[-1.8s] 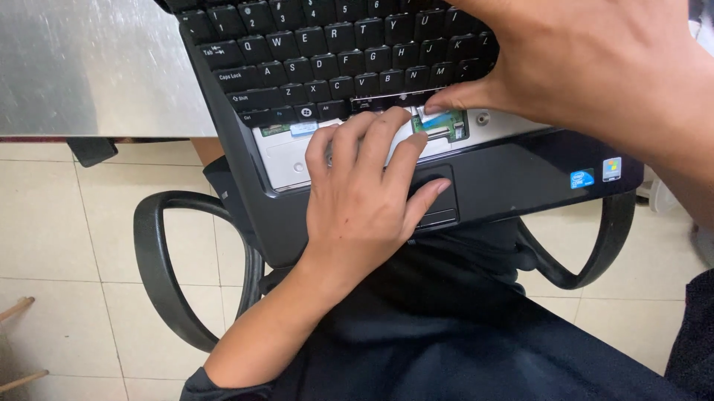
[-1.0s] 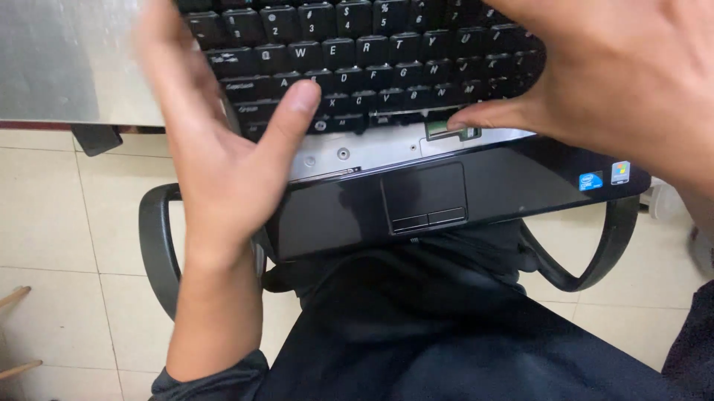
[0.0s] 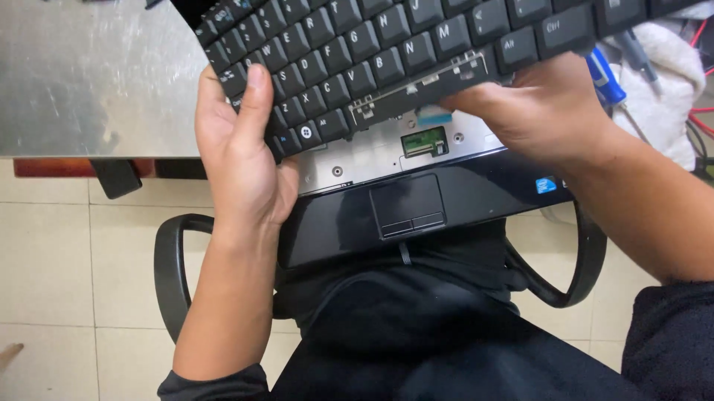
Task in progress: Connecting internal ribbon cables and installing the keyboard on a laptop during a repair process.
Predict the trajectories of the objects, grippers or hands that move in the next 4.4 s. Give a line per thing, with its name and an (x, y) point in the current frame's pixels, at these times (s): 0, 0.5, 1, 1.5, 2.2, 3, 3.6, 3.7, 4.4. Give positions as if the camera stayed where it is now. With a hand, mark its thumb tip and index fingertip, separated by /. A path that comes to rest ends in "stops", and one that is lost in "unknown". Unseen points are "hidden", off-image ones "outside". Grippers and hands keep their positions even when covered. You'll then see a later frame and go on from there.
black laptop keyboard: (424, 39) (371, 69) (391, 100) (379, 103) (382, 109) (381, 112) (382, 104) stops
blue-tipped keyboard ribbon cable: (433, 114) (442, 115) (457, 150) (460, 145) (461, 152) (457, 162) (451, 157) stops
left hand: (258, 68)/(249, 50) (253, 85)/(231, 66) (284, 124)/(261, 106) (289, 122)/(268, 109) (296, 126)/(267, 106) (297, 135)/(274, 124) (300, 134)/(274, 118) (299, 134)/(274, 115) (301, 133)/(277, 123)
right hand: (435, 80)/(441, 78) (444, 127)/(451, 100) (465, 153)/(465, 148) (466, 134)/(470, 136) (466, 146)/(471, 145) (464, 157)/(473, 159) (462, 156)/(460, 149) (457, 154)/(459, 147) (451, 132)/(464, 148)

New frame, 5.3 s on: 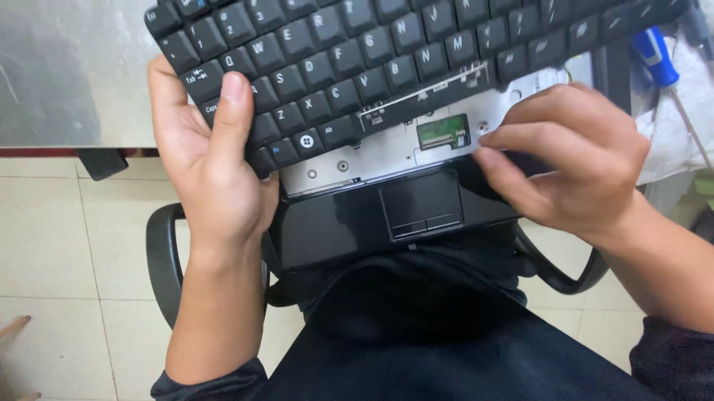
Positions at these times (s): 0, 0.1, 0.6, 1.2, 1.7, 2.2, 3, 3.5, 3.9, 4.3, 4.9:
black laptop keyboard: (413, 47) (436, 44) (424, 63) (408, 80) (405, 81) (405, 81) (405, 81) (403, 84) stops
left hand: (235, 80)/(211, 50) (239, 85)/(229, 59) (268, 103)/(236, 72) (285, 108)/(234, 74) (285, 107)/(231, 71) (285, 107)/(233, 69) (285, 108)/(231, 70) (285, 106)/(236, 71) (289, 111)/(237, 76) stops
right hand: (477, 141)/(489, 142) (502, 135)/(521, 104) (463, 134)/(502, 113) (441, 147)/(444, 130) (454, 146)/(455, 128) (453, 142)/(449, 126) (454, 144)/(450, 128) (447, 147)/(446, 134) (447, 148)/(455, 150) (452, 151)/(451, 145) (462, 147)/(451, 133)

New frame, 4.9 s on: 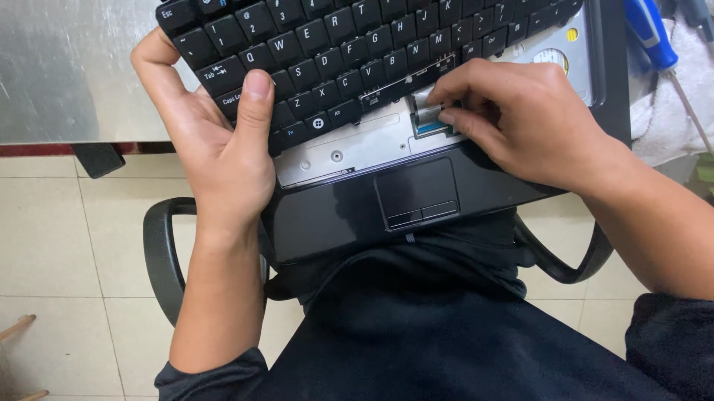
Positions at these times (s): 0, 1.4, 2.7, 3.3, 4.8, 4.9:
black laptop keyboard: (379, 45) (378, 48) (386, 41) (408, 38) (418, 41) (422, 37)
left hand: (260, 73)/(196, 28) (258, 72)/(198, 30) (260, 70)/(203, 30) (277, 61)/outside (366, 109)/(327, 9) (393, 121)/(350, 12)
right hand: (447, 114)/(435, 99) (432, 132)/(438, 103) (434, 111)/(486, 85) outside (483, 47)/outside (461, 66)/outside

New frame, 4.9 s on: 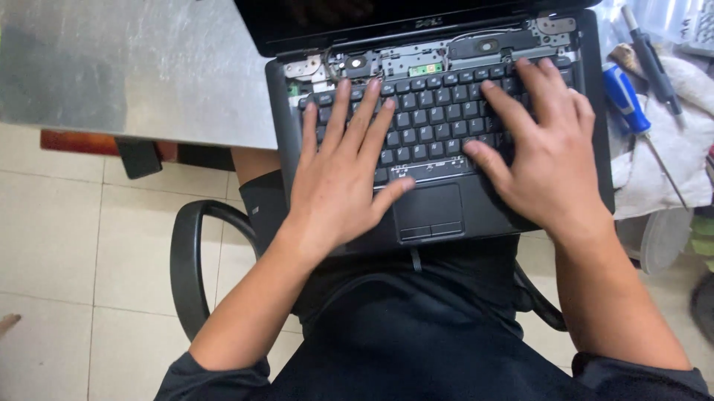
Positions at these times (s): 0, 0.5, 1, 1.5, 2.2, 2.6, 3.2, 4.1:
black laptop keyboard: (441, 120) (442, 122) (451, 122) (440, 121) (430, 117) (430, 117) (447, 120) (460, 124)
left hand: (411, 179)/(389, 98) (426, 192)/(395, 98) (426, 198)/(395, 98) (371, 160)/(345, 105) (404, 224)/(410, 124) (402, 234)/(413, 132) (407, 231)/(422, 134) (451, 184)/(433, 111)
right hand: (469, 144)/(489, 85) (458, 160)/(484, 82) (479, 164)/(487, 84) (463, 153)/(492, 80) (445, 147)/(470, 84) (443, 144)/(471, 80) (558, 112)/(580, 71) unknown

